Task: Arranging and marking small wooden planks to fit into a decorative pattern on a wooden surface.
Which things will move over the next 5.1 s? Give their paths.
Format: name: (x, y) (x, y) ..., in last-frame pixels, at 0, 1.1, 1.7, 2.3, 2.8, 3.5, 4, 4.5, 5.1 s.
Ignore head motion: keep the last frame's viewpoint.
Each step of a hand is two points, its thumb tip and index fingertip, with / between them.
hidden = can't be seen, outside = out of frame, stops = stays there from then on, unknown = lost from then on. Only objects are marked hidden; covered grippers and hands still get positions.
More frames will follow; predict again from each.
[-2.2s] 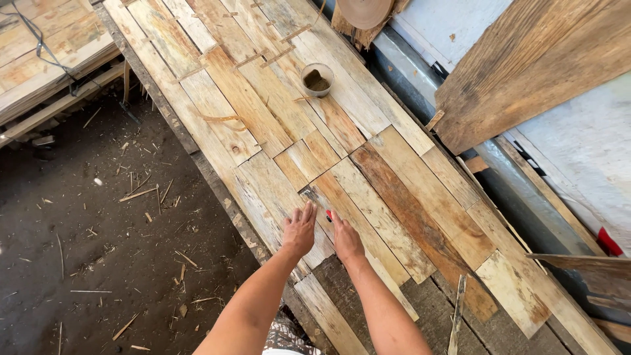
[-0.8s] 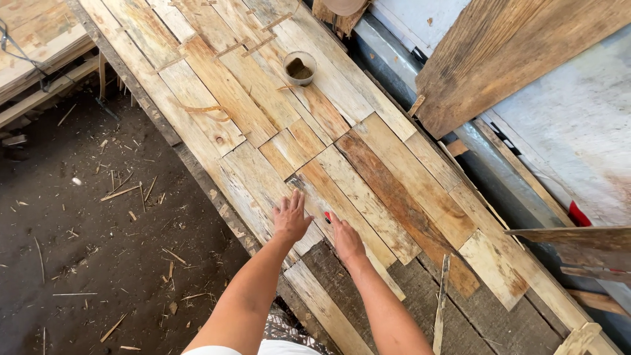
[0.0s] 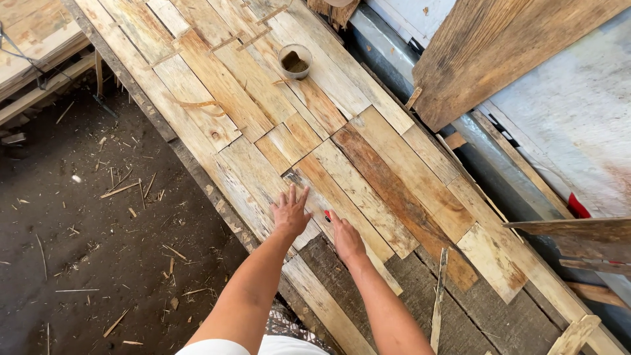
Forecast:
red utility knife: (327, 215) (347, 235) (355, 242) (355, 241) (364, 252) (386, 282) (410, 312) (409, 294) (350, 225)
left hand: (313, 215)/(307, 186) (315, 212)/(309, 185) (324, 219)/(320, 191) (340, 242)/(340, 217) (341, 243)/(341, 217) (341, 243)/(340, 218) (340, 243)/(340, 218) (336, 243)/(333, 218) (324, 243)/(330, 222)
right hand: (338, 227)/(332, 209) (360, 246)/(352, 227) (368, 254)/(360, 236) (372, 254)/(360, 234) (380, 264)/(368, 245) (399, 294)/(390, 276) (419, 327)/(413, 306) (405, 298)/(410, 289) (350, 229)/(351, 223)

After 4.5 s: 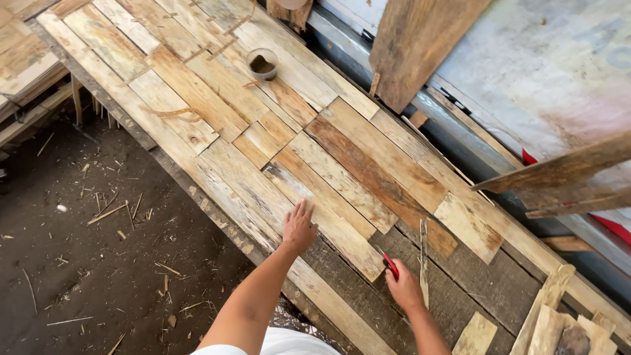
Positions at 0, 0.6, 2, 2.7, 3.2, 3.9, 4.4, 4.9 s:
red utility knife: (390, 266) (326, 208) (318, 195) (286, 173) (298, 168) (292, 174) (292, 171) (286, 176)
pale wooden plank with dark tip: (325, 222) (321, 217) (318, 213) (312, 213) stops
left hand: (316, 227)/(311, 205) (304, 229)/(308, 208) (298, 228)/(306, 207) (299, 229)/(302, 210) (297, 219)/(303, 205) (284, 201)/(280, 181) stops
right hand: (387, 270)/(391, 262) (326, 211)/(327, 206) (316, 207)/(324, 201) (291, 182)/(291, 171) (298, 174)/(302, 166) (289, 182)/(296, 179) (289, 178)/(299, 172) (290, 182)/(290, 171)

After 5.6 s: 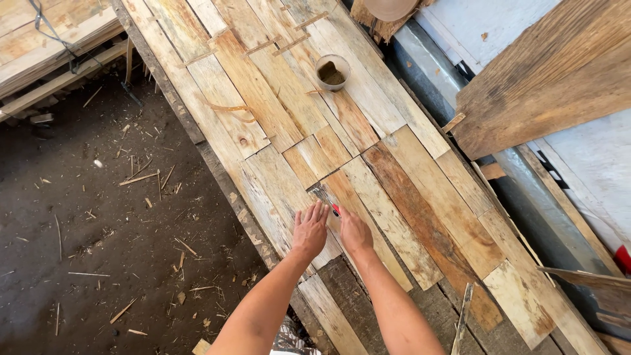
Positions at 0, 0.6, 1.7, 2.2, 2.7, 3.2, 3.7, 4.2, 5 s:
red utility knife: (336, 210) (355, 237) (356, 227) (360, 224) (362, 224) (368, 237) (360, 247) (364, 253) (377, 274)
right hand: (342, 219)/(341, 206) (363, 248)/(357, 234) (354, 233)/(359, 234) (356, 232)/(359, 231) (355, 232)/(359, 232) (366, 242)/(369, 237) (364, 258)/(364, 240) (370, 264)/(367, 248) (384, 285)/(382, 268)

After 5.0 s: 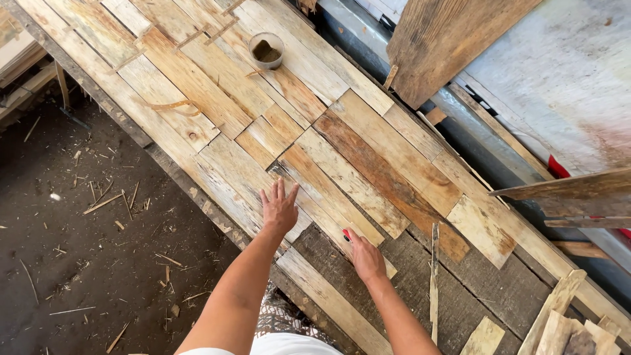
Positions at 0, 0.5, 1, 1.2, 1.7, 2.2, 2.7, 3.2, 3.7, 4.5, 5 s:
red utility knife: (346, 235) (348, 234) (353, 242) (357, 244) (368, 257) (387, 277) (404, 294) (392, 256) (369, 240) (373, 240) (385, 244)
thin pale wood offcut strip: hidden hidden hidden hidden hidden hidden hidden hidden hidden (340, 206) (356, 208)
left hand: (296, 207)/(295, 183) (321, 234)/(328, 212) (325, 238)/(330, 214) (325, 237)/(330, 213) (322, 237)/(329, 213) (323, 237)/(329, 212) (324, 239)/(328, 213) (332, 246)/(334, 223) (339, 264)/(351, 243) (336, 262)/(351, 243) (357, 241)/(352, 231)
right hand: (354, 243)/(350, 228) (356, 243)/(351, 229) (363, 250)/(357, 234) (367, 253)/(360, 238) (379, 268)/(372, 250) (397, 286)/(390, 269) (410, 306)/(406, 288) (387, 265)/(392, 267) (363, 256)/(378, 243) (367, 249)/(372, 245) (369, 253)/(375, 246)

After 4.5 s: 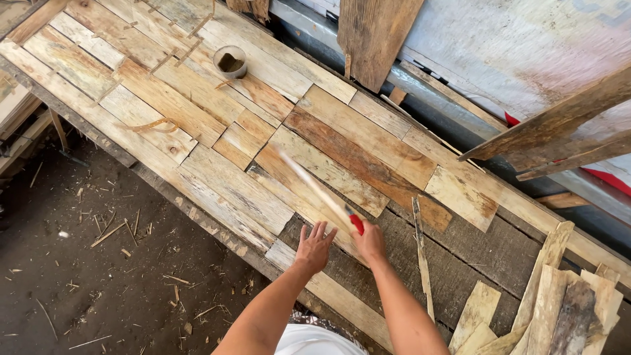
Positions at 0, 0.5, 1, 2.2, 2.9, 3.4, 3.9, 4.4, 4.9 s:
red utility knife: (356, 222) (367, 223) (402, 229) (486, 215) (462, 223) (378, 229) (377, 223) (382, 220) (384, 214)
pale wooden plank with dark tip: (307, 214) (310, 216) (310, 217) (310, 217) (310, 217) (321, 219) (313, 215) stops
thin pale wood offcut strip: (320, 194) (334, 194) (328, 178) (425, 159) hidden hidden hidden hidden hidden
left hand: (321, 247)/(335, 228) (339, 224)/(334, 216) (340, 192)/(340, 194) (414, 167)/(409, 161) (389, 192)/(393, 189) (327, 210)/(329, 204) (307, 220)/(309, 197) (304, 221)/(308, 197) (301, 220)/(306, 198)
right hand: (352, 231)/(356, 227) (352, 234)/(359, 228) (392, 222)/(391, 233) (483, 202)/(480, 208) (457, 212)/(451, 213) (365, 233)/(376, 226) (369, 224)/(376, 225) (369, 221)/(375, 221) (374, 219)/(379, 218)

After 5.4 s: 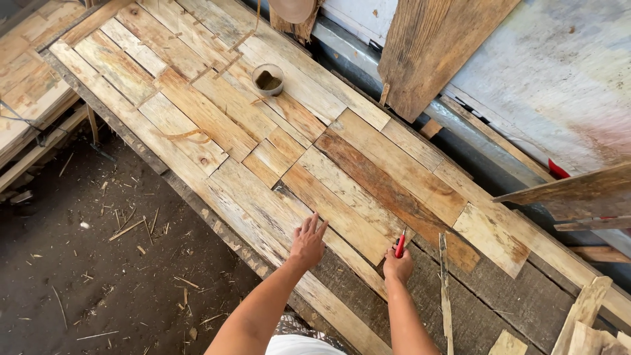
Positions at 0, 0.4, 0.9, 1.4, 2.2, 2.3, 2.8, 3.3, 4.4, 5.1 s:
red utility knife: (400, 246) (399, 247) (399, 248) (361, 266) (363, 263) (363, 263) (361, 264) (355, 262) stops
pale wooden plank with dark tip: (332, 240) (331, 239) (332, 239) (326, 232) stops
left hand: (322, 244)/(325, 219) (321, 243)/(324, 218) (321, 244)/(323, 219) (318, 244)/(315, 218) (314, 245)/(310, 220) (313, 245)/(309, 220) (312, 244)/(307, 220) (310, 244)/(306, 219) (306, 238)/(308, 218) (304, 237)/(307, 218)
right hand: (390, 248)/(393, 247) (390, 249)/(393, 246) (391, 249)/(393, 247) (353, 274)/(368, 258) (359, 268)/(370, 257) (359, 268)/(370, 256) (358, 269)/(368, 257) (354, 267)/(363, 255) stops

